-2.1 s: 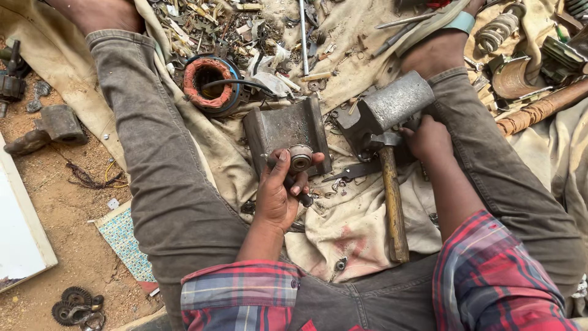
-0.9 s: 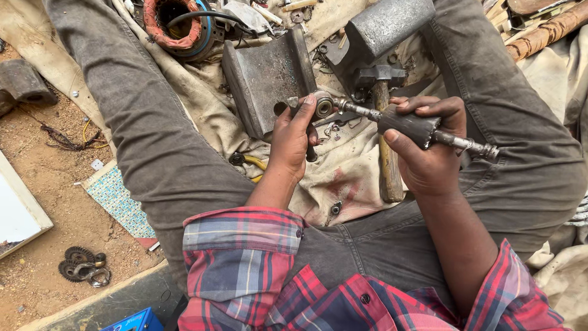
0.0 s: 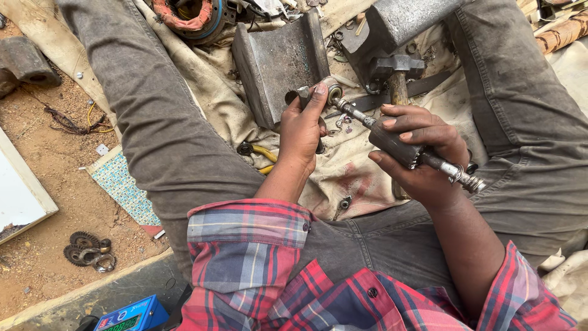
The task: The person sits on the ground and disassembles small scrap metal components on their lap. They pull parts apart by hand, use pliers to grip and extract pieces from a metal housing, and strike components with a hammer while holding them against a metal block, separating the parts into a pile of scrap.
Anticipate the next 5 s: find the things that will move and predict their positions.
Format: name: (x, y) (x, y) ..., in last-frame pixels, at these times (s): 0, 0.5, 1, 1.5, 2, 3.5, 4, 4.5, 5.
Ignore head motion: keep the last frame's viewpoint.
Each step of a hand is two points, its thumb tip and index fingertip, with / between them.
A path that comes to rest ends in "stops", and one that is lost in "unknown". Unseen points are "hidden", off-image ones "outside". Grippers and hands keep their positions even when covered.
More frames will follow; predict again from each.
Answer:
small ball bearing with round metal collar: (330, 90) (331, 91) (318, 89) (317, 85) (314, 80) (320, 87) (344, 113) (356, 112) (344, 104)
dark steel punch: (307, 103) (307, 104) (297, 102) (290, 97) (287, 90) (287, 96) (307, 100) (304, 104) (302, 96)
motor rotor with steel shaft: (397, 143) (396, 143) (392, 127) (393, 126) (405, 107) (407, 35) stops
left hand: (323, 88)/(328, 92) (324, 89)/(330, 93) (316, 89)/(318, 82) (311, 86)/(314, 80) (310, 79)/(310, 77) (310, 82)/(303, 87) (341, 114)/(327, 106) (344, 128)/(340, 98) (337, 103)/(331, 87)
right hand: (369, 157)/(407, 135) (367, 159)/(405, 137) (364, 139)/(389, 104) (366, 138)/(390, 110) (410, 97)/(409, 91) (370, 107)/(388, 64) (341, 131)/(349, 103) (348, 116)/(361, 107) (340, 125)/(350, 107)

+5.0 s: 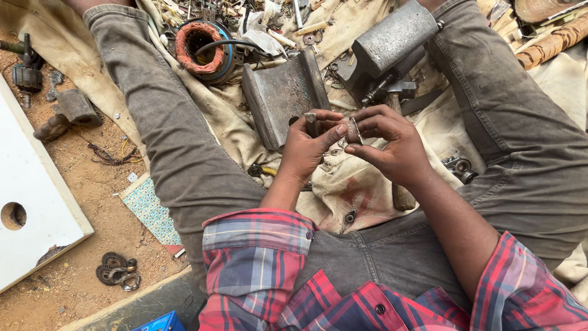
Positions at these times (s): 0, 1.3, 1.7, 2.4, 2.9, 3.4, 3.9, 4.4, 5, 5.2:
small ball bearing with round metal collar: (351, 131) (351, 122) (352, 122) (364, 111) (358, 116) (371, 107) (369, 108) (353, 120) (332, 134) (318, 116)
dark steel punch: (311, 125) (318, 122) (321, 138) (326, 119) (319, 133) (349, 121) (349, 126) (336, 140) (316, 151) (310, 154)
left hand: (344, 130)/(338, 116) (333, 121)/(332, 120) (330, 123)/(331, 118) (294, 107)/(308, 98) (343, 125)/(340, 102) (346, 130)/(344, 119) (345, 132)/(344, 123) (336, 146)/(326, 138) (332, 137)/(333, 124) (314, 112)/(310, 115)
right hand: (348, 149)/(356, 133) (348, 131)/(356, 122) (349, 132)/(358, 122) (368, 117)/(365, 112) (362, 123)/(361, 117) (381, 118)/(383, 106) (377, 121)/(381, 108) (354, 135)/(361, 123) (337, 134)/(333, 125) (382, 113)/(389, 90)

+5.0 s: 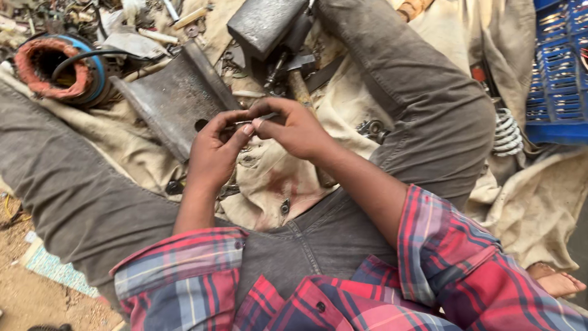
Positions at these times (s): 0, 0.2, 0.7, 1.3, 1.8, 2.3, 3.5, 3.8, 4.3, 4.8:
small ball bearing with round metal collar: (250, 123) (229, 107) (241, 98) (116, 144) (154, 118) (165, 118) (167, 144) (168, 152) (178, 157) (183, 156)
yellow-handled pliers: (176, 191) (176, 191) (176, 191) (176, 191) (212, 202) (207, 152) (179, 175) (190, 188) (201, 188) (202, 188)
left hand: (251, 126)/(250, 112) (222, 105)/(222, 108) (241, 93)/(228, 97) (60, 142)/(122, 116) (116, 122)/(153, 97) (137, 115)/(159, 101) (115, 129)/(168, 124) (121, 139)/(174, 138) (144, 148)/(193, 142) (146, 150)/(195, 142)
right hand: (253, 122)/(248, 113) (289, 89)/(290, 64) (283, 100)/(284, 85) (258, 162)/(260, 152) (260, 190)/(256, 170) (272, 140)/(253, 120) (272, 172)/(249, 152) (252, 193)/(236, 185) (246, 199)/(235, 194) (234, 201)/(234, 196)

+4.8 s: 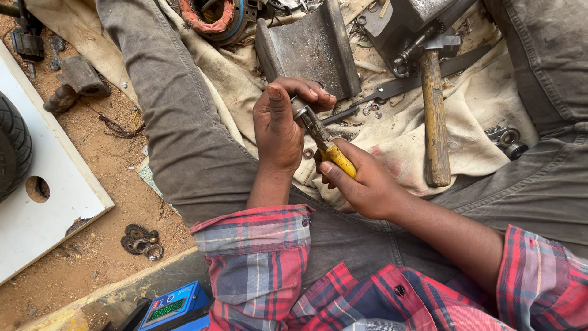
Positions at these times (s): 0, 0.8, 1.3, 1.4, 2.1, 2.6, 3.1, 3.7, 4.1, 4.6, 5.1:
small ball bearing with round metal collar: (298, 109) (296, 111) (311, 109) (310, 109) (328, 69) (414, 18) (436, 5) (451, 1) (449, 7) (455, 5) (463, 1)
yellow-handled pliers: (326, 145) (327, 144) (324, 143) (326, 141) (349, 103) (379, 32) (399, 21) (419, 24) (415, 29) (422, 27) (424, 26)
wooden-handled hammer: (434, 106) (434, 106) (434, 106) (434, 106) (434, 106) (421, 118) (531, 153) (539, 40) outside outside outside
left hand: (270, 93)/(310, 98) (279, 103)/(310, 104) (301, 120)/(301, 47) (294, 118)/(287, 45) (392, 106)/(378, 74) (355, 25)/(359, 15) (371, 27)/(376, 14) (392, 19)/(387, 10) (385, 41)/(383, 24) (392, 39)/(391, 21) (392, 40)/(392, 22)
right hand: (323, 166)/(321, 162) (328, 165)/(323, 159) (326, 168)/(317, 158) (327, 166)/(315, 158) (376, 117)/(365, 93) (402, 104)/(449, 76) (533, 140)/(502, 96) (506, 7)/outside outside outside outside

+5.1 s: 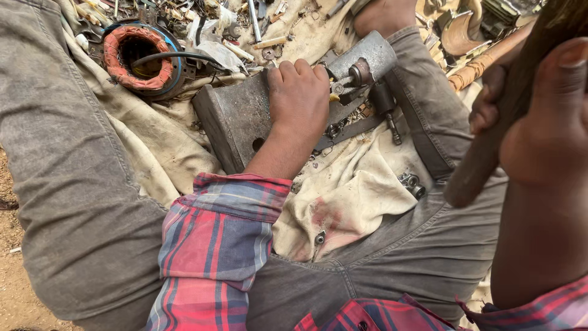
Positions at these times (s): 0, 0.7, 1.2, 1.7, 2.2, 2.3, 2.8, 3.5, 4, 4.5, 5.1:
small ball bearing with round metal collar: (359, 73) (360, 72) (366, 70) (362, 70) (365, 67) (368, 66) (364, 70) (345, 81) (339, 89) (350, 73) (352, 72)
yellow-handled pliers: (334, 89) (336, 90) (342, 88) (341, 87) (339, 87) (340, 87) (333, 90) (322, 98) (316, 106) (328, 93) (328, 94)
wooden-handled hammer: (519, 87) (439, 114) (430, 107) (450, 107) (495, 147) (424, 116) (425, 84) (383, 97) (389, 115) (433, 122) (517, 121)
left hand: (309, 97)/(308, 82) (313, 82)/(308, 76) (318, 84)/(311, 76) (314, 92)/(306, 78) (310, 92)/(304, 81) (309, 85)/(306, 77) (310, 88)/(320, 65) (303, 112)/(313, 96) (291, 113)/(295, 100) (309, 110)/(304, 89) (310, 108)/(308, 94)
right hand: (551, 55)/(500, 60) (429, 80)/(418, 106) (425, 77)/(412, 92) (451, 85)/(436, 85) (513, 75)/(476, 70) (427, 86)/(412, 88) (398, 69)/(414, 58) (359, 90)/(377, 69) (387, 97)/(385, 91) (438, 94)/(416, 88) (419, 46)/(404, 37)

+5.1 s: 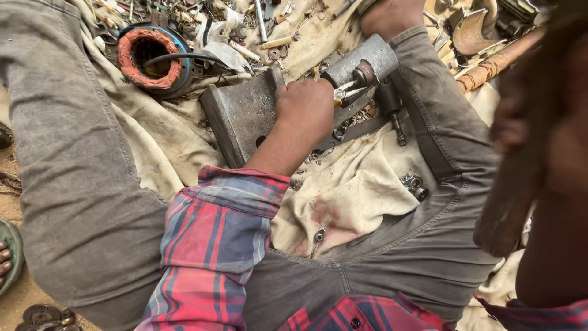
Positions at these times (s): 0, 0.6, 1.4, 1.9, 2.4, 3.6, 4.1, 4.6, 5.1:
small ball bearing with round metal collar: (363, 74) (358, 74) (360, 77) (359, 157) (369, 119) (288, 135) (303, 147) (314, 152) (289, 143)
yellow-handled pliers: (337, 96) (335, 96) (331, 96) (329, 167) (301, 166) (296, 180) stops
wooden-handled hammer: (528, 129) (558, 125) (416, 147) (365, 149) stops
left hand: (319, 109)/(318, 96) (316, 116)/(313, 104) (312, 106)/(316, 97) (310, 170)/(315, 153) (294, 178)/(291, 159) (293, 142)/(279, 119) (302, 150)/(289, 126) (314, 154)/(303, 128) (296, 147)/(287, 132)
right hand: (426, 50)/(413, 41) (384, 20)/(382, 16) (417, 113)/(411, 113) (367, 125)/(364, 108) (365, 122)/(365, 108) (297, 195)/(298, 129) (312, 189)/(311, 125) (308, 185)/(314, 118) (300, 176)/(298, 125)

